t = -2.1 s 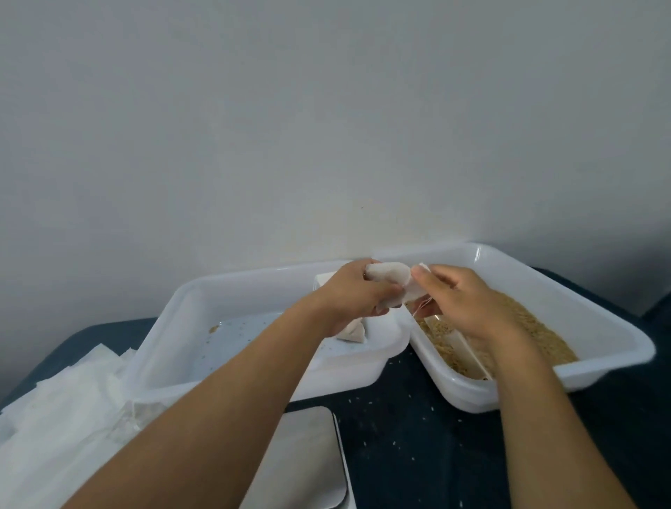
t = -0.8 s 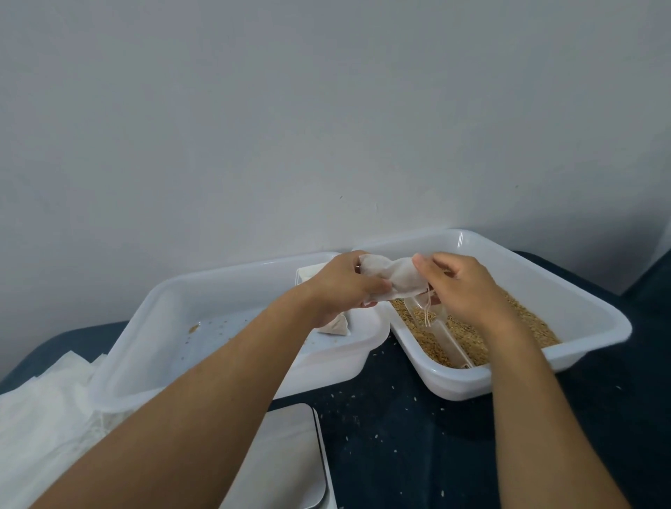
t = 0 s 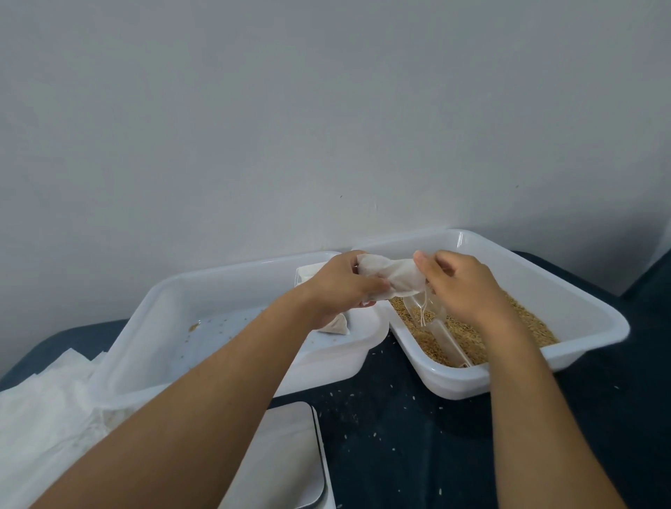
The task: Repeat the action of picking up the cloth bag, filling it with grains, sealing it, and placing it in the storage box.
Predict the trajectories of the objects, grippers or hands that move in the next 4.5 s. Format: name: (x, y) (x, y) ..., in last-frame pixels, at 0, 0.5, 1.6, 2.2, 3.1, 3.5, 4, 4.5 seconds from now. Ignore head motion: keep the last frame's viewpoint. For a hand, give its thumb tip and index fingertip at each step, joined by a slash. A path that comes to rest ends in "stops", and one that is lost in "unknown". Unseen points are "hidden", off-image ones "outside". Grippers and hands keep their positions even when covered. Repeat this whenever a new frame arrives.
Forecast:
white cloth drawstring bag: (392, 276) (369, 284) (263, 403) (264, 419) (290, 422) (295, 421) (295, 421) (274, 440)
left hand: (383, 290)/(382, 280) (381, 295)/(371, 277) (227, 416)/(227, 395) (233, 419)/(224, 407) (211, 420)/(215, 417) (210, 423)/(214, 416) (209, 432)/(215, 422) (211, 432)/(217, 420)
right hand: (416, 253)/(431, 286) (379, 255)/(379, 255) (262, 392)/(258, 395) (270, 402)/(252, 389) (303, 417)/(293, 397) (343, 394)/(333, 385) (335, 395)/(332, 402) (280, 395)/(304, 423)

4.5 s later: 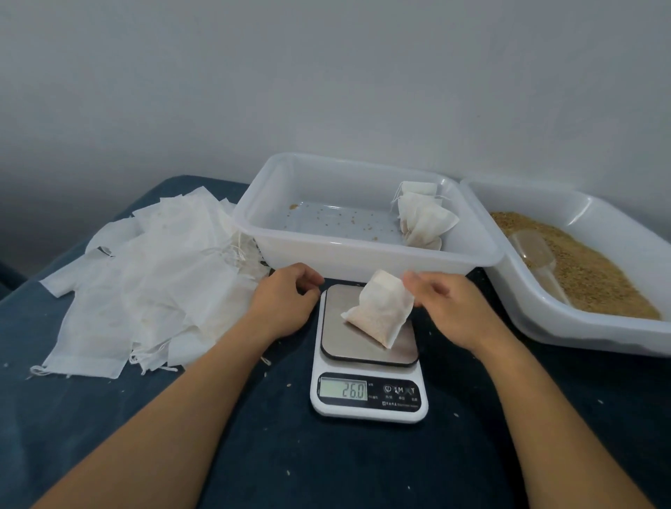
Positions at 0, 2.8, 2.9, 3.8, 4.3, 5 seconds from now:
white cloth drawstring bag: (381, 307) (431, 228) stops
white cloth drawstring bag: hidden (301, 241) (307, 243) (367, 260) (362, 269) (365, 295)
empty white cloth bag: hidden hidden (263, 280) (188, 340) stops
right hand: (401, 272)/(407, 305) (315, 231)/(304, 231) (315, 233)/(307, 234) (385, 255)/(374, 251) (380, 272)/(372, 252) (368, 304)/(365, 291)

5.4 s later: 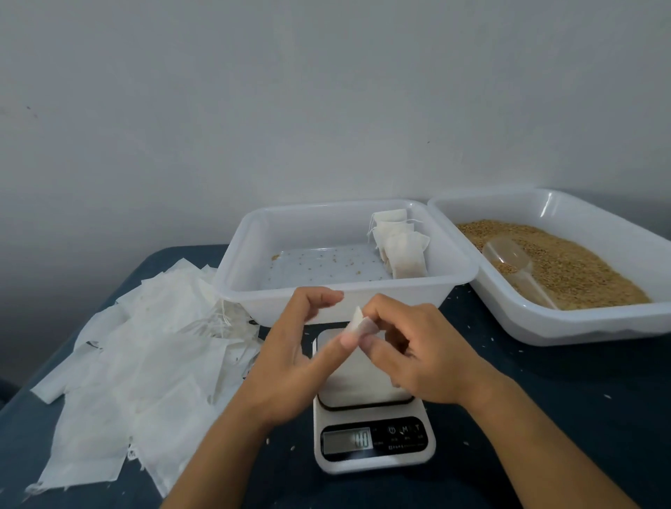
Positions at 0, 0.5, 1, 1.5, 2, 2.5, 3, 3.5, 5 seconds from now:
white cloth drawstring bag: (360, 331) (340, 348) (351, 338) (382, 311) (438, 323) (454, 310) (447, 314) (397, 298) (401, 312)
clear plastic scoop: (512, 262) (512, 262) (512, 262) (512, 258) (529, 258) (559, 264) (530, 246) (495, 230) (564, 253)
left hand: (353, 330)/(344, 300) (355, 367)/(372, 339) (376, 365)/(381, 340) (414, 335)/(403, 303) (464, 346)/(444, 335) (480, 327)/(464, 313) (471, 330)/(458, 320) (416, 308)/(404, 299) (417, 322)/(406, 315)
right hand: (360, 337)/(364, 338) (361, 350)/(347, 358) (367, 329)/(360, 328) (523, 274)/(541, 277) (545, 265)/(564, 278) (587, 251)/(605, 273) (552, 247)/(553, 265) (528, 219)/(512, 235) (583, 239)/(623, 251)

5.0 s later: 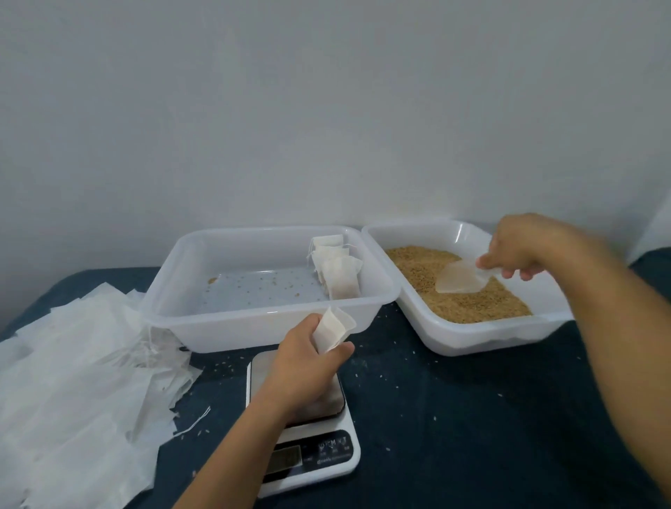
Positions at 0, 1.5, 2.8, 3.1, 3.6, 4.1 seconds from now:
white cloth drawstring bag: (332, 332) (322, 330) (307, 348) (301, 333) (307, 321) (311, 317)
clear plastic scoop: (463, 277) (376, 302) (288, 254) (299, 232) (318, 231) (336, 222)
left hand: (346, 340)/(337, 334) (338, 339)/(325, 328) (330, 356)/(345, 336) (315, 333)/(326, 315) (302, 316)/(316, 312) (306, 323)/(314, 315)
right hand: (477, 265)/(504, 275) (414, 271)/(424, 286) (316, 323)/(331, 314) (318, 310)/(348, 310) (318, 303)/(348, 310) (326, 302)/(350, 308)

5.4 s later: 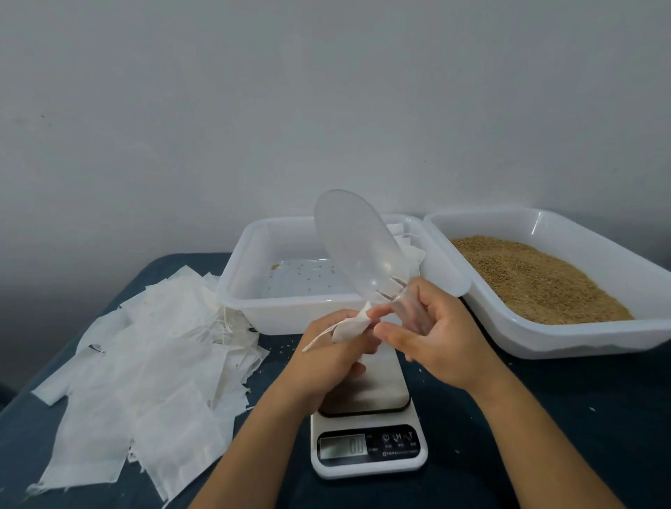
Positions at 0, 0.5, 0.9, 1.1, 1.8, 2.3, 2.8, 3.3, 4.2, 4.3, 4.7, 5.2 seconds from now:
white cloth drawstring bag: (352, 330) (355, 332) (355, 337) (357, 338) (361, 334) (361, 330) (380, 338) (370, 335) (354, 329) stops
clear plastic scoop: (362, 246) (347, 260) (315, 290) (325, 269) (333, 265) (475, 228) (505, 286) (516, 252) (410, 312) (409, 310) (412, 305) (413, 306)
left hand: (380, 331)/(380, 334) (371, 329)/(396, 337) (373, 348)/(377, 362) (383, 346)/(384, 354) (392, 340)/(382, 348) (375, 344)/(367, 341) (399, 350)/(395, 340) (384, 349)/(380, 344) (361, 340)/(357, 330) stops
right hand: (376, 320)/(406, 323) (371, 324)/(397, 325) (359, 340)/(385, 332) (361, 333)/(391, 334) (368, 332)/(399, 335) (491, 242)/(498, 248) (516, 282)/(543, 307) (534, 258)/(532, 282) (462, 295)/(447, 299) (459, 294)/(448, 297) (454, 291)/(449, 291) (461, 300)/(453, 297)

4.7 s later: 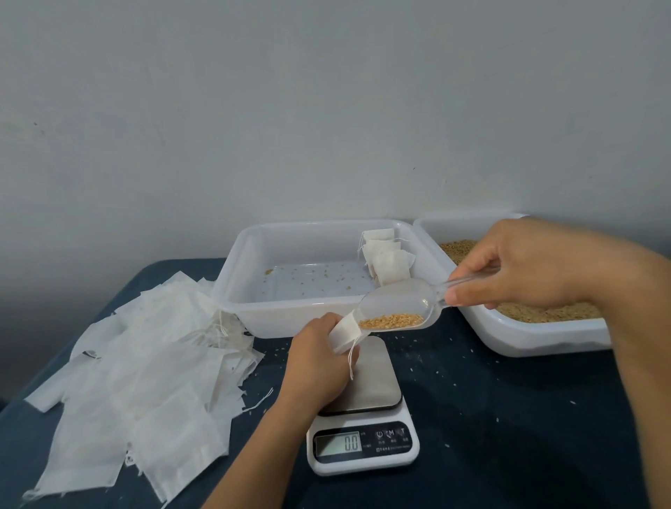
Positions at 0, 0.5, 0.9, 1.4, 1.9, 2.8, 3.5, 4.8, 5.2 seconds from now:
white cloth drawstring bag: (348, 334) (347, 333) (338, 320) (339, 328) (360, 319) (351, 360) (350, 356) (350, 357) (361, 349)
clear plastic scoop: (402, 305) (403, 306) (395, 296) (322, 254) (355, 231) (317, 295) (351, 259) (494, 281) (489, 283)
left hand: (356, 342)/(351, 335) (355, 341)/(350, 332) (353, 330)/(348, 328) (367, 352)/(372, 333) (349, 315)/(349, 329) (335, 347)/(334, 347) (291, 344)/(302, 329) (327, 330)/(324, 324) (350, 329)/(354, 320)
right hand: (440, 292)/(436, 292) (447, 300)/(440, 297) (454, 298)/(441, 297) (352, 325)/(367, 314) (370, 305)/(395, 306) (357, 348)/(377, 338) (374, 313)/(393, 311) (491, 284)/(494, 272) (496, 290)/(492, 292)

